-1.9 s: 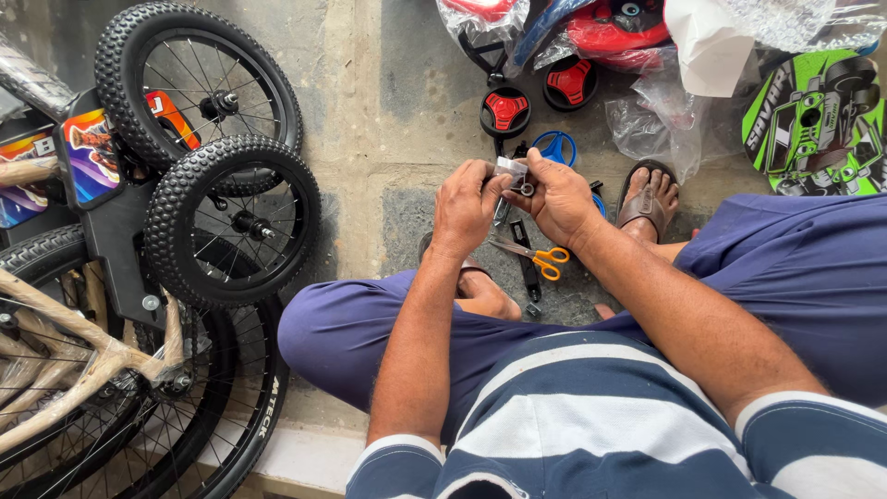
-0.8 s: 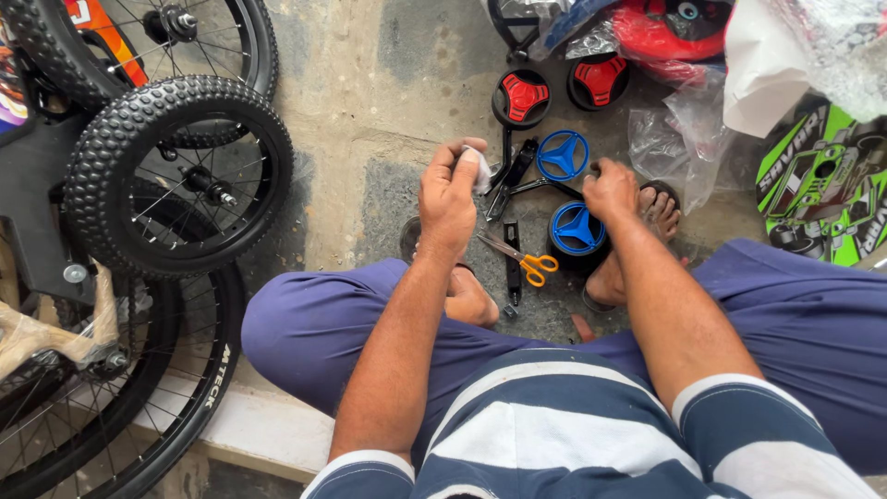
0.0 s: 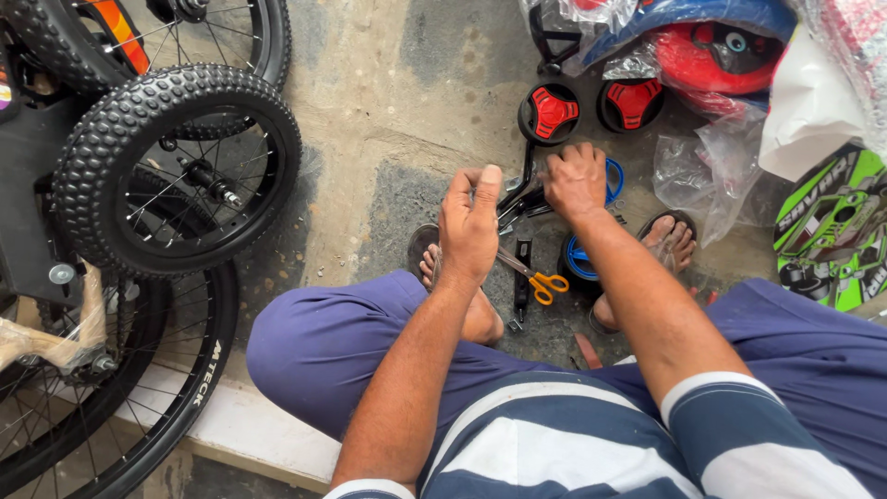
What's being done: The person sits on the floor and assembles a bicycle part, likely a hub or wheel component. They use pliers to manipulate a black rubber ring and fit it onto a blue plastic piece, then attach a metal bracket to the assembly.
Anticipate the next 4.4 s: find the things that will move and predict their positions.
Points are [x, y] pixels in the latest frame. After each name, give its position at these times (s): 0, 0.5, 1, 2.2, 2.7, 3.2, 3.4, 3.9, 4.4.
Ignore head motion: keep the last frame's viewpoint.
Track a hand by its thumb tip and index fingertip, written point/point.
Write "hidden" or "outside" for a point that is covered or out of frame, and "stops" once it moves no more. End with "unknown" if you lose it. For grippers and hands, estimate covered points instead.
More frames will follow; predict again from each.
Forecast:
small clear zip bag of hardware: hidden [542, 168] [553, 204] [578, 221] [585, 219] [554, 197] [538, 196] [530, 184] [525, 178]
orange-handled scissors: [534, 279] [534, 279] [534, 279] [534, 279] [534, 279] [530, 272] [533, 273] [522, 262] [550, 244]
left hand: [491, 176]/[496, 186] [487, 174]/[498, 179] [554, 194]/[557, 178] [575, 221]/[578, 213] [582, 223]/[583, 205] [542, 198]/[542, 193] [535, 198]/[531, 190] [525, 197]/[516, 187] [517, 194]/[520, 178]
right hand: [542, 177]/[554, 169] [553, 167]/[558, 164] [572, 199]/[575, 188] [604, 232]/[613, 203] [604, 221]/[601, 204] [545, 286]/[547, 275] [546, 281]/[548, 276] [527, 272]/[528, 264] [544, 246]/[553, 246]

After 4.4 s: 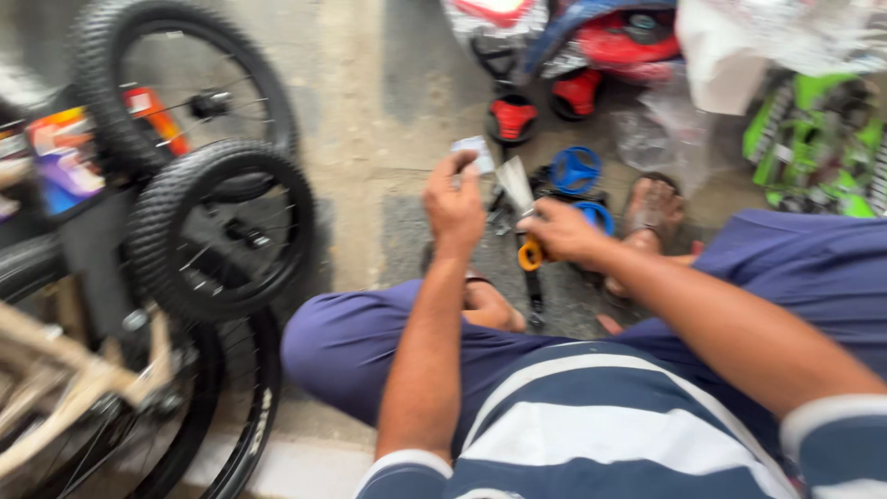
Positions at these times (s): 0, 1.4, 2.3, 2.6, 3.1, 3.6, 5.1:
small clear packet of washers: hidden hidden [469, 182] [445, 172] hidden hidden hidden
small clear zip bag of hardware: [473, 154] [466, 139] [499, 147] [470, 134] [514, 156] [526, 188] [540, 165]
orange-handled scissors: [525, 222] [513, 239] [516, 211] [507, 244] [533, 265] [542, 266] [542, 266]
left hand: [469, 167]/[470, 155] [466, 153]/[469, 136] [492, 166]/[480, 158] [472, 153]/[459, 145] [496, 171]/[498, 161] [504, 190]/[509, 186] [534, 189]/[533, 179]
right hand: [521, 226]/[533, 227] [524, 268]/[496, 243] [516, 251]/[503, 206] [506, 280]/[494, 250] [526, 262]/[528, 247] [528, 187]/[520, 192] [544, 175]/[542, 166]

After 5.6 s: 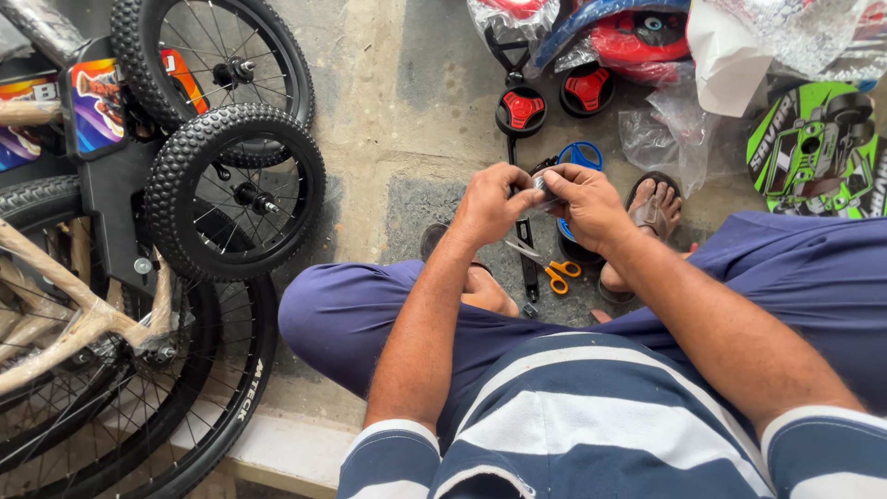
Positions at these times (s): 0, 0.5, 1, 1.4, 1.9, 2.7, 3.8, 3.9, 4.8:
small clear zip bag of hardware: [543, 189] [541, 190] [530, 184] [515, 183] [523, 184] [538, 185] hidden hidden hidden
left hand: [539, 195]/[528, 186] [532, 182]/[523, 179] [516, 177]/[510, 178] [502, 171]/[495, 172] [507, 168]/[513, 162] [547, 212]/[546, 169] [540, 225]/[533, 212] [533, 226]/[524, 211] [465, 165]/[444, 128]
right hand: [548, 170]/[537, 173] [571, 159]/[542, 171] [550, 200]/[548, 198] [537, 209]/[535, 201] [525, 155]/[501, 161] [531, 208]/[521, 205] [844, 423]/[837, 408] [838, 440]/[844, 423] [626, 136]/[633, 98]

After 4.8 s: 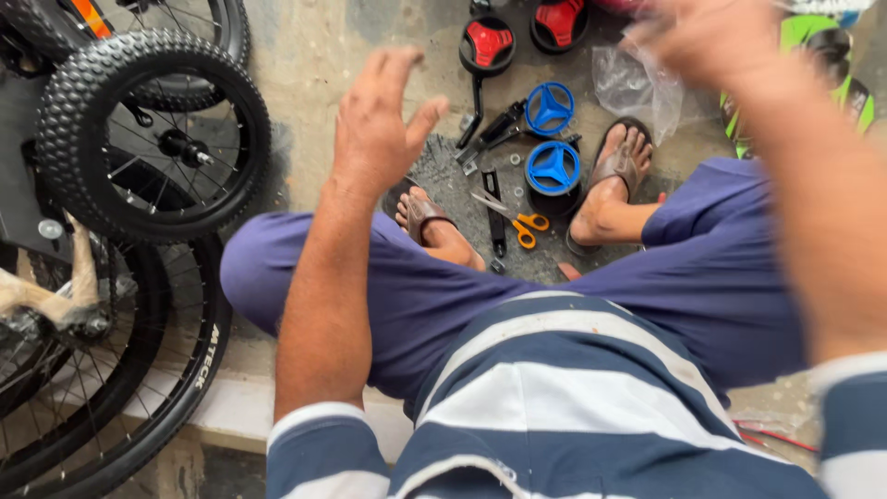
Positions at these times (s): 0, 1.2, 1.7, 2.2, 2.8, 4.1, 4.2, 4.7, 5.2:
black plastic training wheel: hidden [524, 155] [524, 155] [524, 155] [524, 155] [525, 66] [526, 71] [519, 89] [493, 69]
bent black metal bracket: hidden [533, 128] [533, 128] [521, 133] [488, 98] [444, 61] [448, 65] [420, 127] [395, 184]
left hand: [441, 101]/[415, 54] [453, 120]/[435, 75] [449, 130]/[433, 86] [454, 127]/[437, 84] [485, 143]/[469, 76] [465, 112]/[478, 44] [462, 118]/[479, 49] [470, 134]/[491, 72] [476, 132]/[481, 98]
right hand: [625, 70]/[636, 23] [608, 117]/[622, 116] [586, 128]/[596, 118] [574, 153]/[569, 141] [535, 121]/[536, 104] [530, 130]/outside [529, 136]/outside [507, 163]/[541, 30] [573, 51]/[573, 97]

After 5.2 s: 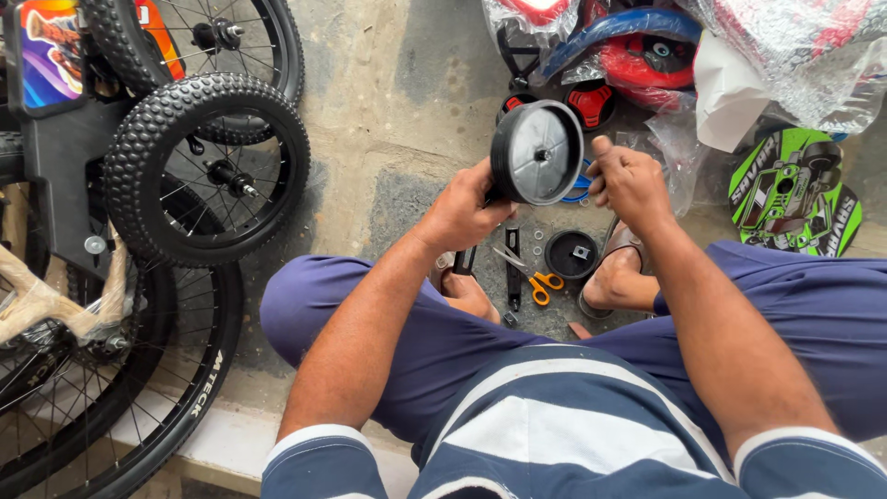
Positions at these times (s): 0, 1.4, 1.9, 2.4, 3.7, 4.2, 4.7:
black plastic training wheel: [538, 152] [497, 155] [507, 154] [508, 161] [524, 144] [522, 150] [516, 141]
bent black metal bracket: [466, 255] [367, 189] [362, 203] [370, 205] [371, 172] [372, 191] [364, 192]
small metal washer: hidden [519, 124] [506, 153] [508, 164] hidden hidden hidden
thin metal cotter pin: hidden hidden hidden hidden [567, 108] [531, 150] [519, 146]
left hand: [518, 205]/[524, 176] [483, 145]/[483, 106] [490, 147]/[490, 103] [497, 167]/[492, 109] [515, 175]/[517, 93] [521, 180]/[515, 101] [510, 168]/[496, 83]
right hand: [600, 142]/[592, 178] [532, 130]/[531, 120] [511, 170]/[511, 154] [570, 140]/[572, 134] [591, 100]/[592, 75] [538, 148]/[534, 137] [539, 138]/[531, 128]

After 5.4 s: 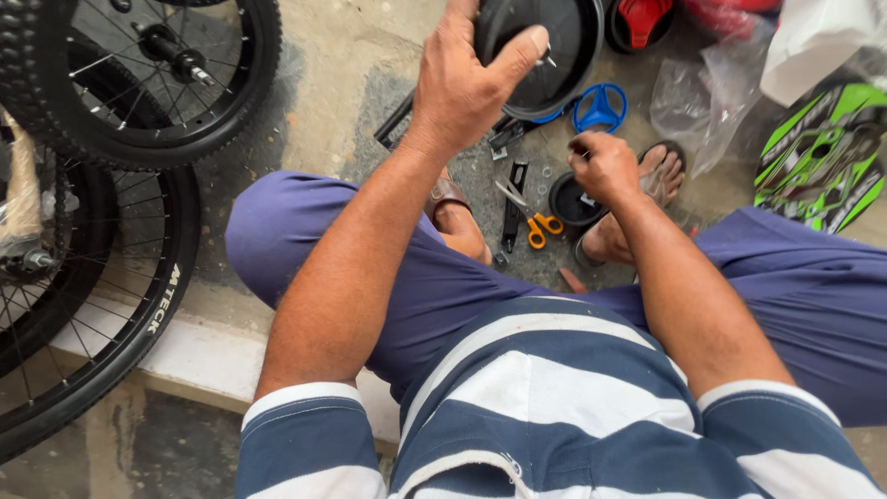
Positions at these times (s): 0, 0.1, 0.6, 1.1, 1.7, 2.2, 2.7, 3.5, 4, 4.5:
black plastic training wheel: [539, 50] [532, 55] [516, 72] [513, 108] [508, 94] [617, 131] [533, 68] [550, 60] [588, 73] [588, 77]
bent black metal bracket: [398, 121] [391, 118] [392, 136] [413, 147] [401, 147] [495, 162] [391, 139] [385, 115] [396, 102] [395, 99]
red-handled pliers: hidden hidden hidden hidden hidden hidden hidden [830, 218] [604, 190] [614, 181]
thin metal cotter pin: [549, 60] [542, 63] [528, 93] [518, 118] [575, 131] [623, 141] hidden hidden hidden hidden
left hand: [537, 36]/outside [531, 38]/[505, 5] [522, 63]/[490, 47] [518, 99]/[499, 79] [517, 92]/[493, 67] [623, 123]/[596, 99] [540, 60]/[507, 32] [557, 66]/[523, 25] [591, 91]/[567, 53] [588, 96]/[569, 53]
right hand: [570, 156]/[571, 145] [556, 179]/[557, 170] [648, 163]/[672, 126] [756, 293]/[762, 296] [638, 242]/[639, 242] [650, 218]/[652, 220] [674, 224]/[676, 230] [739, 284]/[733, 260] [639, 230]/[597, 241] [632, 230]/[610, 236]

